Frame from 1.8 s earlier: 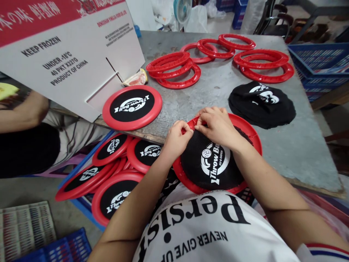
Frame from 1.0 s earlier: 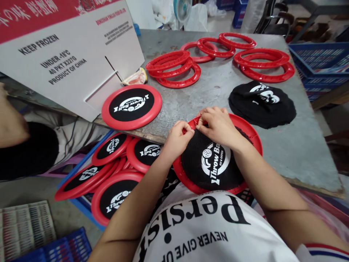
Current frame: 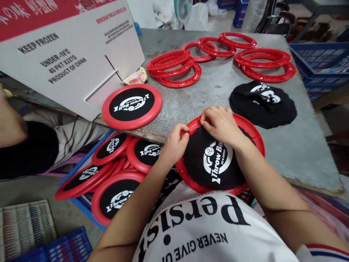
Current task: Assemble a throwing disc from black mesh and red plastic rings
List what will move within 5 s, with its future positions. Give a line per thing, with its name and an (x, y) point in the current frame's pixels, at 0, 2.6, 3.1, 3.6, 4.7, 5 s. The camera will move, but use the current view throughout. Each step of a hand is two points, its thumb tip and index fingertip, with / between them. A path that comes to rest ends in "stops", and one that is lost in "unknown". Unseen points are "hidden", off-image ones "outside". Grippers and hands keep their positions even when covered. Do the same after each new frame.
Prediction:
red ring with black printed mesh: (220, 155) (195, 139) (198, 149) (194, 134) (209, 153) (210, 152)
right hand: (203, 121)/(202, 124) (196, 112)/(204, 115) (196, 112)/(205, 115) (197, 111)/(207, 114) (211, 116)/(208, 117) (216, 117)/(209, 117)

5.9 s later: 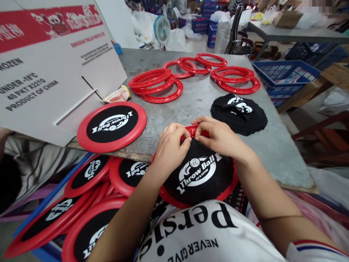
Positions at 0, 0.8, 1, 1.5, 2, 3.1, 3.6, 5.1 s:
red ring with black printed mesh: (198, 168) (195, 168) (195, 168) (195, 168) (192, 173) (176, 193) (176, 201) (215, 180)
left hand: (187, 138)/(188, 140) (184, 136)/(185, 139) (184, 136)/(185, 139) (183, 137)/(184, 141) (175, 136)/(174, 128) (135, 166)/(134, 157) (130, 175)/(131, 165) (191, 136)/(188, 145)
right hand: (198, 136)/(198, 139) (196, 134)/(197, 138) (196, 134)/(197, 138) (196, 131)/(196, 134) (219, 123)/(218, 121) (233, 173)/(237, 153) (234, 173)/(238, 153) (244, 172)/(241, 158)

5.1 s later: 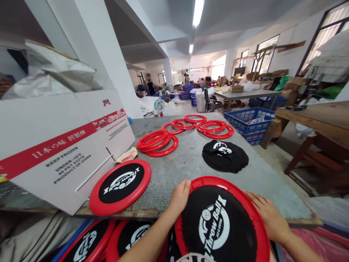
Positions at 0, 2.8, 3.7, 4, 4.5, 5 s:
red ring with black printed mesh: (220, 226) (206, 212) (197, 192) (191, 197) (191, 204) (189, 203)
left hand: (190, 181)/(189, 191) (167, 190)/(171, 200) (165, 174)/(164, 181) (157, 177)/(158, 179) (165, 180)/(166, 181) (165, 176)/(164, 180)
right hand: (249, 213)/(240, 197) (246, 222)/(242, 199) (240, 198)/(235, 188) (220, 192)/(219, 192) (219, 206)/(220, 206) (218, 203)/(218, 210)

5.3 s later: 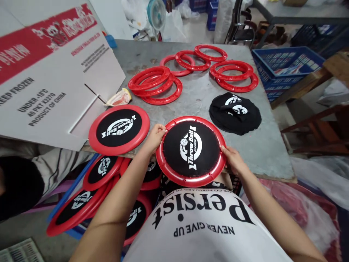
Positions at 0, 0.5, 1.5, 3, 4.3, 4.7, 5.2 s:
red ring with black printed mesh: (191, 149) (193, 137) (193, 137) (193, 137) (192, 139) (190, 139) (193, 148)
red plastic ring: (149, 79) (149, 79) (149, 79) (205, 118) (193, 137) (190, 138) (193, 146)
left hand: (166, 130)/(165, 130) (168, 137)/(168, 132) (157, 103)/(156, 93) (169, 126)/(170, 122) (170, 142)/(165, 136) (169, 140)/(160, 132) (168, 149)/(161, 140)
right hand: (219, 145)/(219, 151) (224, 151)/(222, 150) (230, 159)/(227, 156) (248, 147)/(235, 143) (216, 140)/(222, 134) (217, 139)/(221, 133) (224, 141)/(224, 136)

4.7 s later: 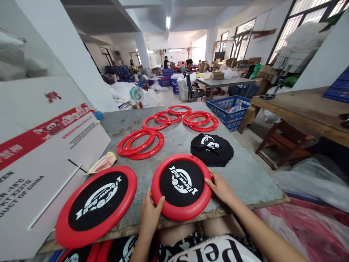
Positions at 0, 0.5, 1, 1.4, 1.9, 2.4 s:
red ring with black printed mesh: (182, 186) (187, 195) (194, 204) (189, 214) (197, 231) (203, 244)
red plastic ring: (182, 185) (187, 194) (194, 202) (197, 226) (200, 241) outside
left hand: (161, 195)/(150, 189) (161, 208)/(152, 198) (172, 234)/(180, 215) outside/(165, 239) outside/(163, 232) outside
right hand: (206, 178)/(208, 170) (211, 179)/(211, 172) (219, 180)/(214, 175) (243, 185)/(234, 194) (231, 210)/(226, 214) (242, 231)/(231, 228)

